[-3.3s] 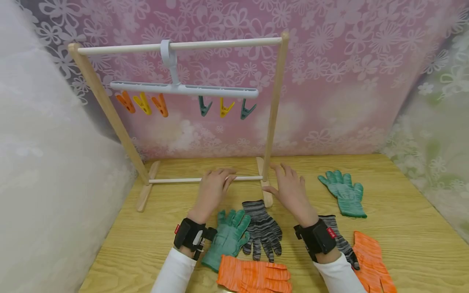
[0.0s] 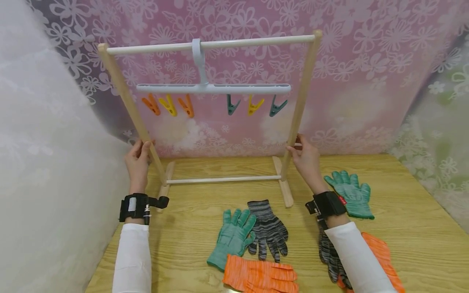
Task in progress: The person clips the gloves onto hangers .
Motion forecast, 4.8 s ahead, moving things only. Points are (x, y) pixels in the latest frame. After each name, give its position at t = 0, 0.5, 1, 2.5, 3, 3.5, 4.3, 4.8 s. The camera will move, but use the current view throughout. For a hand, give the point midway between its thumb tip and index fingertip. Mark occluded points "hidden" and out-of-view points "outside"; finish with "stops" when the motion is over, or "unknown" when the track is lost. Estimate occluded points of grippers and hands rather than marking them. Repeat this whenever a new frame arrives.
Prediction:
wooden drying rack: (218, 119) (226, 118) (238, 118) (270, 119) (278, 120) stops
pale blue hanger with clips: (207, 89) (214, 88) (231, 89) (265, 88) (273, 88) stops
left hand: (152, 138) (160, 139) (171, 138) (197, 137) (202, 137) (204, 138) stops
right hand: (292, 140) (300, 141) (311, 142) (343, 143) (350, 144) (353, 144) stops

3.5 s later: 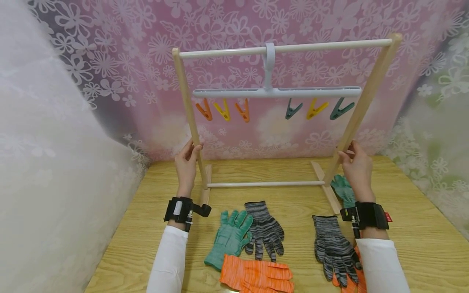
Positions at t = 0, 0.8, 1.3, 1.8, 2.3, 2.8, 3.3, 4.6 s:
green glove: (344, 190) (344, 190) (344, 190) (344, 190) (344, 190) (344, 190) (344, 190) (357, 193)
left hand: (201, 141) (201, 140) (203, 142) (218, 136) (319, 128) (337, 117) (355, 121) (353, 127)
right hand: (345, 145) (344, 145) (347, 144) (360, 141) (371, 159) (389, 173) (374, 181) (362, 205)

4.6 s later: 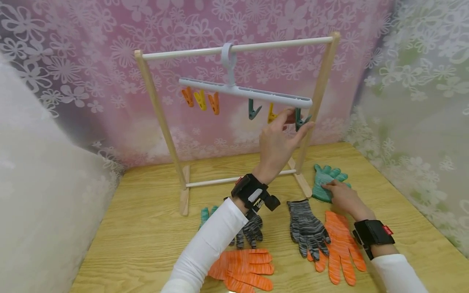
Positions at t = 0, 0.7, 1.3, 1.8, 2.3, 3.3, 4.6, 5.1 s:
green glove: (326, 181) (338, 194) (339, 201) (339, 202) (337, 199) (302, 169) (287, 163) (289, 163)
left hand: (310, 119) (309, 120) (301, 126) (298, 128) (297, 130) (298, 129) (292, 126) (292, 126)
right hand: (331, 191) (337, 202) (329, 189) (325, 194) (325, 187) (308, 152) (295, 143) (296, 142)

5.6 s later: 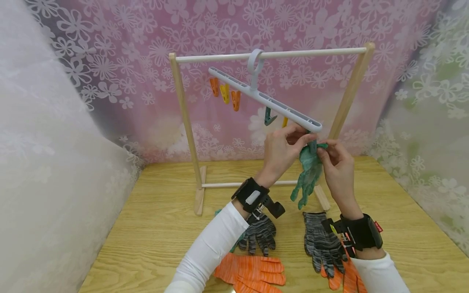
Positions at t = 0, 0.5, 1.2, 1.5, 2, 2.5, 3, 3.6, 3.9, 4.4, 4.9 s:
green glove: (309, 171) (309, 169) (307, 171) (307, 173) (306, 175) (302, 172) (294, 168) stops
gray-black striped glove: (322, 243) (322, 243) (322, 243) (322, 243) (322, 243) (322, 243) (322, 243) (320, 238) (314, 233) (310, 229) (310, 229)
left hand: (316, 134) (315, 137) (312, 140) (303, 139) (289, 128) (296, 126) (295, 127) stops
right hand: (321, 146) (320, 145) (319, 148) (318, 150) (316, 154) (305, 169) (317, 189) (309, 227) (302, 221) (300, 207) (306, 207)

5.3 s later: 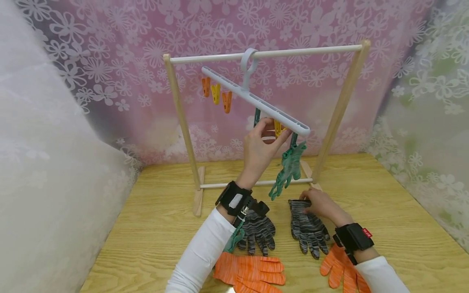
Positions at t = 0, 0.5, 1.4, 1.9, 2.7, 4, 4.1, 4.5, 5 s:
gray-black striped glove: (308, 227) (307, 226) (294, 189) (281, 170) (274, 166) (268, 165) stops
left hand: (288, 128) (288, 128) (286, 128) (285, 127) (285, 127) (278, 127) stops
right hand: (304, 207) (304, 204) (301, 164) (297, 153) (288, 145) (293, 140) (289, 138) (286, 136) (286, 135)

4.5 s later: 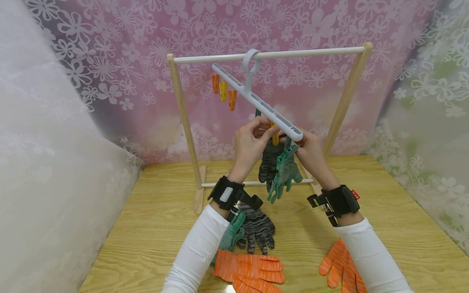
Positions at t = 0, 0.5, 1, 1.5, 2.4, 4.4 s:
left hand: (279, 127) (280, 130) (280, 130) (270, 131) (263, 115) (268, 114)
right hand: (287, 136) (288, 135) (287, 138) (286, 141) (286, 152) unknown

